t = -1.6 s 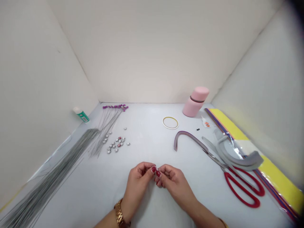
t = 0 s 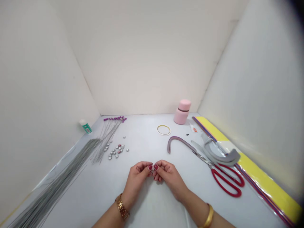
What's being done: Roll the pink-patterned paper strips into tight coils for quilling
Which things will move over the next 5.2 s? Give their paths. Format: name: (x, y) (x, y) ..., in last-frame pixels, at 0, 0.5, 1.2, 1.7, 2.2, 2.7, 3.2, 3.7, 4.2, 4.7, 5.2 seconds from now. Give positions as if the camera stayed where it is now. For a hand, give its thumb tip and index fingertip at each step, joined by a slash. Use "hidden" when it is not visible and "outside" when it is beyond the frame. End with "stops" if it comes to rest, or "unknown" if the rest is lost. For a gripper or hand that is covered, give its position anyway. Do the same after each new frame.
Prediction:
small pink-patterned paper strip: (153, 168) (154, 169) (155, 170) (155, 169) (157, 172) stops
left hand: (152, 166)/(153, 166) (155, 169)/(157, 171) (158, 172)/(161, 177) (154, 170)/(158, 172) (156, 173)/(156, 176) (157, 174)/(157, 178) (155, 173)/(157, 172) stops
right hand: (155, 165)/(154, 171) (155, 168)/(155, 172) (156, 168)/(156, 175) (157, 165)/(156, 174) (158, 171)/(158, 176) (157, 175)/(157, 179) (158, 177)/(156, 175) (157, 175)/(157, 175) (157, 175)/(158, 177) (158, 172)/(160, 175) (157, 173)/(161, 176)

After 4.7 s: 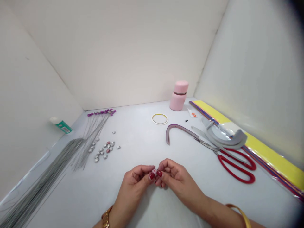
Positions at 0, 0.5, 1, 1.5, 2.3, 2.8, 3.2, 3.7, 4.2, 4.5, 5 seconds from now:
small pink-patterned paper strip: (155, 172) (156, 172) (156, 173) (156, 174) (156, 173) (156, 175) (156, 177) (157, 178) (157, 178) (156, 184) (156, 183)
left hand: (156, 173)/(157, 171) (156, 175)/(158, 172) (157, 175)/(159, 173) (158, 175)/(162, 176) (157, 174)/(159, 176) (157, 176)/(162, 173) (157, 181)/(160, 176) (157, 180)/(160, 182) (154, 180)/(158, 177) (155, 185)/(155, 195) (152, 183)/(153, 194)
right hand: (157, 171)/(160, 174) (156, 172)/(161, 175) (156, 173)/(161, 173) (157, 174)/(160, 169) (157, 173)/(160, 178) (158, 174)/(160, 184) (159, 171)/(159, 186) (158, 176)/(159, 191) (157, 176)/(162, 193) (157, 180)/(161, 196) (156, 179)/(158, 195)

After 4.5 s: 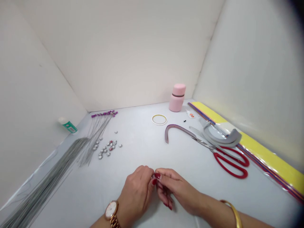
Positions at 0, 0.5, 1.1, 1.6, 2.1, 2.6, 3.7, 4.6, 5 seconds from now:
small pink-patterned paper strip: (155, 177) (155, 176) (155, 174) (155, 174) (156, 176) (156, 174) (159, 182) (155, 176) (154, 176)
left hand: (154, 177)/(154, 186) (152, 175)/(152, 186) (151, 174)/(152, 184) (152, 172)/(153, 180) (152, 172)/(155, 186) (152, 173)/(156, 183) (153, 181)/(154, 194) (151, 173)/(154, 188) (153, 170)/(153, 186)
right hand: (155, 173)/(159, 187) (155, 172)/(157, 186) (154, 170)/(156, 183) (155, 171)/(158, 184) (157, 177)/(160, 190) (156, 169)/(160, 183) (158, 176)/(163, 192) (158, 177)/(159, 188) (158, 177)/(159, 190)

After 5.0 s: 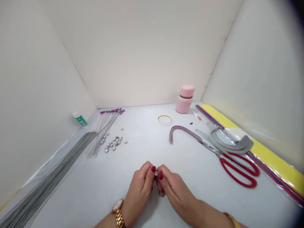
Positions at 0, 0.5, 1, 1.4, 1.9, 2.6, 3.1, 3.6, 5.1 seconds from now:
left hand: (155, 167)/(155, 182) (155, 170)/(155, 185) (154, 173)/(154, 186) (155, 169)/(156, 183) (156, 170)/(161, 185) (156, 171)/(157, 185) (156, 170)/(156, 183) (152, 168)/(154, 180) (154, 167)/(155, 180)
right hand: (160, 174)/(160, 186) (158, 176)/(160, 189) (158, 175)/(161, 186) (160, 171)/(161, 185) (160, 170)/(161, 185) (158, 169)/(160, 182) (159, 168)/(159, 181) (159, 172)/(158, 182) (158, 169)/(157, 176)

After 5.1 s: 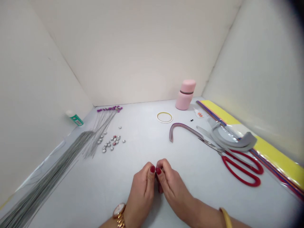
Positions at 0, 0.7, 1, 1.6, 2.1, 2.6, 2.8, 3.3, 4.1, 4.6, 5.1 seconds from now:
small pink-patterned paper strip: (155, 171) (157, 172) (157, 173) (155, 174) (156, 170) (157, 171) (157, 175) (159, 184) (161, 192) (162, 196) (160, 182)
left hand: (154, 168)/(156, 183) (154, 171)/(157, 187) (154, 170)/(158, 185) (155, 172)/(158, 188) (154, 166)/(157, 181) (155, 172)/(157, 182) (155, 176)/(158, 181) (160, 190)/(156, 192) (162, 199)/(158, 200) (161, 195)/(157, 207) (160, 188)/(157, 192)
right hand: (158, 170)/(158, 178) (161, 172)/(159, 177) (160, 172)/(158, 180) (157, 173)/(160, 188) (159, 167)/(158, 178) (161, 175)/(155, 174) (164, 179)/(156, 175) (163, 182)/(160, 188) (165, 190)/(170, 203) (166, 190)/(168, 208) (164, 179)/(165, 194)

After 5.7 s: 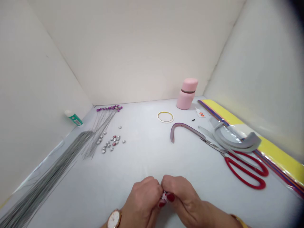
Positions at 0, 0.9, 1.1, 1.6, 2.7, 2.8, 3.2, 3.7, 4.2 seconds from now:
small pink-patterned paper strip: (164, 196) (164, 201) (165, 206) (163, 195) (165, 198) (165, 199) (165, 191) (161, 185) (160, 182)
left hand: (164, 196)/(158, 209) (164, 205)/(160, 213) (164, 209)/(161, 217) (164, 199)/(160, 204) (164, 199)/(161, 215) (163, 198)/(162, 215) (163, 199)/(165, 199) (157, 188)/(160, 197) (158, 184)/(163, 197)
right hand: (170, 194)/(168, 207) (170, 202)/(172, 215) (168, 204)/(173, 220) (167, 192)/(169, 207) (168, 193)/(174, 209) (167, 193)/(173, 210) (168, 186)/(170, 203) (165, 184)/(165, 199) (163, 175)/(164, 189)

